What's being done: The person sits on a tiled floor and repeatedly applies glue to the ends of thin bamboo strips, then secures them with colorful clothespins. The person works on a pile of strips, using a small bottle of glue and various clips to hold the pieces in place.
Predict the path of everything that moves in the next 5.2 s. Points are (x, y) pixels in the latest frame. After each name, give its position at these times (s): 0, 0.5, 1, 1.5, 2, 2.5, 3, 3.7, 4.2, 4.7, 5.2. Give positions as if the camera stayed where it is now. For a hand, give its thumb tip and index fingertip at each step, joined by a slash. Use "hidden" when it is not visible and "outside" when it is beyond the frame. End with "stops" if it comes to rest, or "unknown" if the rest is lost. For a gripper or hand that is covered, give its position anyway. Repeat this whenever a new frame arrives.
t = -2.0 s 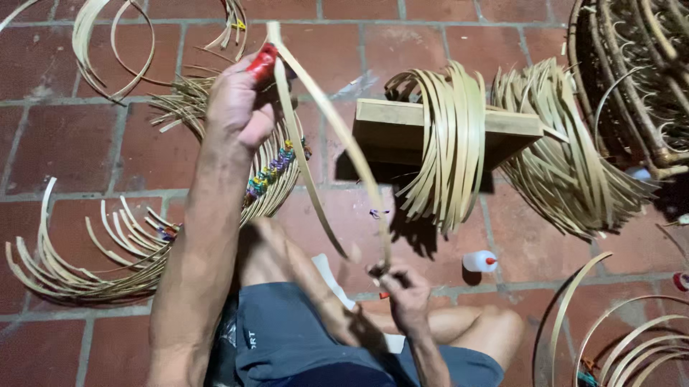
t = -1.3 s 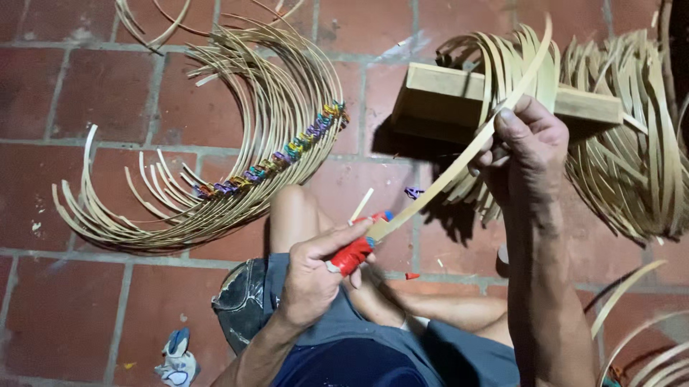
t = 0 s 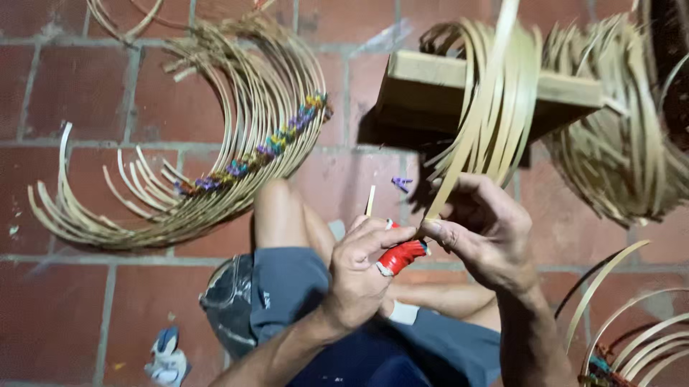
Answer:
white glue bottle with red nozzle: (524, 234) (524, 234) (524, 234) (524, 234) (524, 234) (519, 226) (483, 212) (478, 196) (494, 224) (506, 235) (504, 233)
curved bamboo strip: (484, 95) (415, 140) (438, 136) (437, 138) (421, 135) (419, 135) (434, 138) (436, 141) (442, 143) (401, 137) (354, 144)
curved bamboo strip: (370, 202) (395, 310) (398, 312) (395, 314) (391, 308) (382, 313) (375, 280) (372, 278) (378, 278) (382, 301) (382, 281)
left hand: (403, 256)/(412, 231) (401, 276)/(404, 236) (409, 286)/(412, 246) (415, 284)/(411, 246) (411, 281)/(411, 241) (408, 287)/(402, 242) (412, 295)/(411, 246) (418, 293)/(419, 240) (418, 297)/(420, 248) (390, 284)/(391, 240) (359, 298)/(356, 266)
right hand: (430, 223)/(436, 184) (415, 241)/(406, 212) (426, 254)/(422, 223) (418, 257)/(414, 223) (489, 244)/(518, 243) (498, 235)/(528, 225) (476, 291)/(495, 235) (484, 282)/(488, 237) (480, 282)/(518, 239) (493, 243)/(518, 244) (451, 222)/(456, 215)

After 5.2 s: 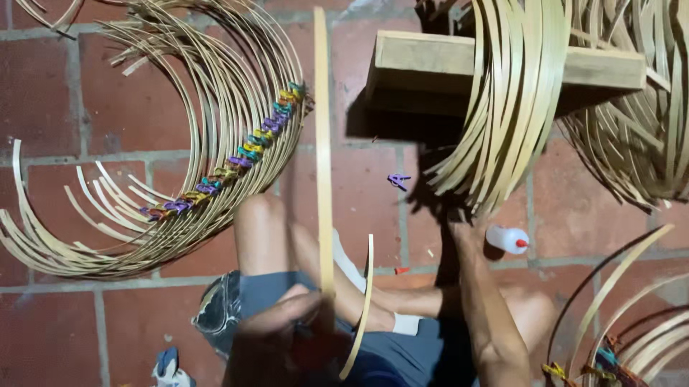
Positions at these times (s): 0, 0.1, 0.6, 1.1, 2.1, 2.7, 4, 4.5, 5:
curved bamboo strip: (324, 151) (316, 161) (339, 144) (392, 153) (455, 164) (358, 160) (529, 190) (358, 121) (244, 89)
curved bamboo strip: (364, 317) (363, 321) (361, 314) (342, 373) (353, 312) (373, 290) hidden (330, 349) outside
purple clothespin: (398, 181) (398, 181) (398, 181) (400, 220) (407, 364) (366, 330) outside (343, 318) outside
orange clothespin: hidden hidden hidden hidden hidden hidden hidden (262, 293) outside
left hand: (339, 339)/(333, 303) (335, 335)/(329, 297) (336, 335)/(336, 293) (363, 349)/(367, 303) (380, 376)/(390, 326) (285, 335)/(339, 299) outside (283, 312)/(303, 302) (1, 172)/outside
right hand: (451, 202)/(456, 195) (448, 200)/(450, 195) (404, 202)/(404, 175) (389, 203)/(397, 199) (440, 370)/(427, 334) (390, 143)/(379, 125) outside/(367, 371) (423, 385)/(406, 273) (417, 232)/(413, 230)

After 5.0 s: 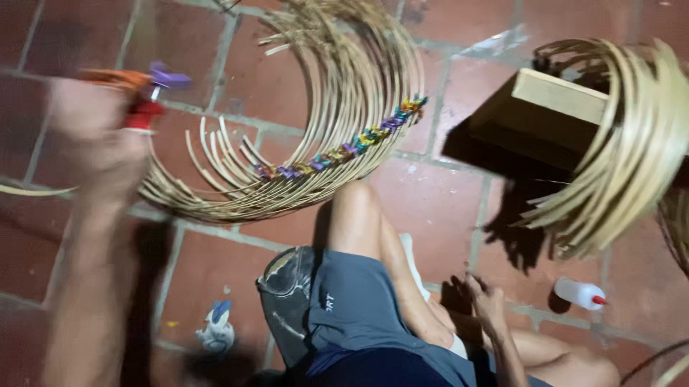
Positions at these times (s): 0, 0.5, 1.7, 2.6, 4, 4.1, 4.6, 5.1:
curved bamboo strip: (368, 107) (307, 86) hidden hidden hidden hidden hidden hidden
curved bamboo strip: (43, 191) (115, 181) hidden hidden hidden hidden hidden hidden
purple clothespin: (167, 77) (268, 174) (322, 208) (322, 208) hidden hidden hidden hidden
orange clothespin: (113, 80) (253, 175) (260, 185) stops
left hand: (161, 124)/(165, 116) (235, 186)/(245, 182) (384, 272)/(449, 265) (464, 366)/(465, 297) (397, 276)/(405, 279) (398, 275)/(405, 279) (390, 276)/(399, 275) (390, 277)/(398, 272)
right hand: (470, 277)/(464, 274) (454, 286)/(450, 287) (484, 330)/(487, 312) (482, 375)/(489, 340) (617, 222)/(620, 218) (614, 219)/(616, 216) (608, 218)/(610, 214) (612, 211)/(624, 206)

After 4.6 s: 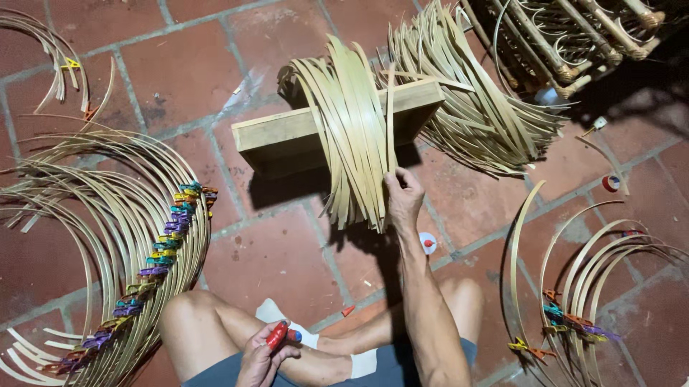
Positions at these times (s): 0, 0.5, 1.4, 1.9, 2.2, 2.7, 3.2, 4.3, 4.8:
curved bamboo strip: (391, 124) (394, 109) (256, 224) (326, 168) (273, 214) (269, 208) (263, 209) (262, 211) (264, 262)
curved bamboo strip: hidden hidden (233, 233) (240, 316) (273, 336) (272, 309) (280, 312) hidden outside
left hand: (279, 333)/(288, 324) (280, 332)/(288, 321) (113, 111)/(136, 101) (227, 352)/(232, 314) (265, 371)/(263, 328) (272, 366)/(271, 326) (268, 364)/(263, 335) (274, 375)/(267, 346) outside/(282, 345)
right hand: (390, 174)/(391, 170) (392, 166)/(397, 157) (344, 318)/(343, 309) (332, 196)/(331, 191) (261, 194)/(266, 197) (264, 193)/(262, 198) (267, 217)/(263, 227) (284, 330)/(282, 316) (297, 371)/(291, 348)

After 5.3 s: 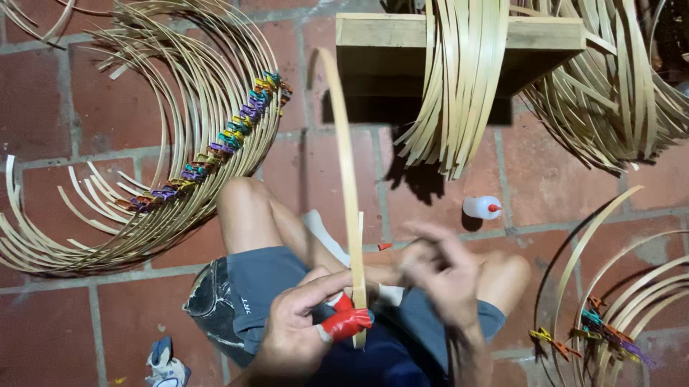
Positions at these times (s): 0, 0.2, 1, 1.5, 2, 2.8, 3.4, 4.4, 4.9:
white glue bottle with red nozzle: (482, 207) (482, 207) (456, 266) (456, 282) (465, 282) (472, 221) hidden (452, 198) (452, 198)
curved bamboo strip: (347, 161) (332, 160) (357, 156) (369, 157) (369, 163) (358, 144) (349, 128) (259, 135) (301, 128)
curved bamboo strip: (361, 333) (365, 273) (345, 256) (343, 250) (347, 250) (344, 234) (328, 228) (334, 219) (349, 238)
teal clothespin: hidden hidden hidden hidden hidden hidden hidden (311, 149) (403, 202)
left hand: (361, 323)/(360, 275) (354, 315)/(352, 268) (374, 310)/(367, 262) (381, 320)/(382, 268) (381, 317)/(384, 267) (367, 300)/(365, 257) (329, 263)/(353, 238) (296, 232)/(299, 200) (326, 276)/(322, 236)
right hand: (413, 264)/(418, 232) (479, 218)/(508, 215) (450, 295)/(473, 240) (453, 311)/(449, 252) (467, 307)/(448, 264) (460, 216)/(484, 209) (306, 165)/(292, 107) (329, 144)/(337, 156) (430, 224)/(430, 225)

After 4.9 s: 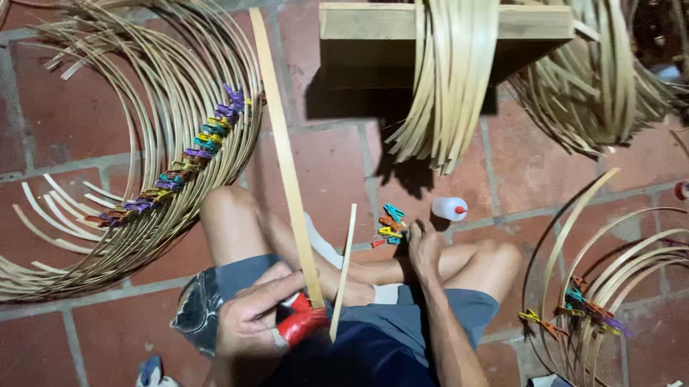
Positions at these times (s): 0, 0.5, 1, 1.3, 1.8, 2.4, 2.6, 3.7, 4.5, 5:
curved bamboo strip: (284, 156) (326, 164) (363, 159) (375, 164) (333, 156) (340, 166) (339, 162) (386, 148) outside (116, 110)
curved bamboo strip: (344, 274) (354, 270) (339, 263) (338, 263) (352, 255) hidden hidden hidden outside outside
teal clothespin: hidden hidden (388, 314) (387, 318) (373, 303) (375, 312) (373, 311) hidden outside (110, 202)
teal clothespin: (393, 213) (393, 213) (393, 213) (393, 213) (393, 213) (393, 213) (393, 213) hidden outside hidden
left hand: (322, 317)/(316, 276) (340, 335)/(343, 288) (350, 343)/(360, 301) (353, 345)/(368, 304) (339, 339)/(342, 297) (340, 342)/(343, 301) (341, 340)/(343, 300) (348, 360)/(350, 346) outside (98, 225)/(109, 208)
right hand: (416, 225)/(416, 225) (400, 240)/(408, 231) (413, 330)/(393, 298) (406, 335)/(385, 297) (418, 212)/(418, 211) (401, 217)/(414, 214) (417, 221)/(422, 210) (339, 335)/(285, 306) (389, 227)/(389, 219) (396, 228)/(396, 223)

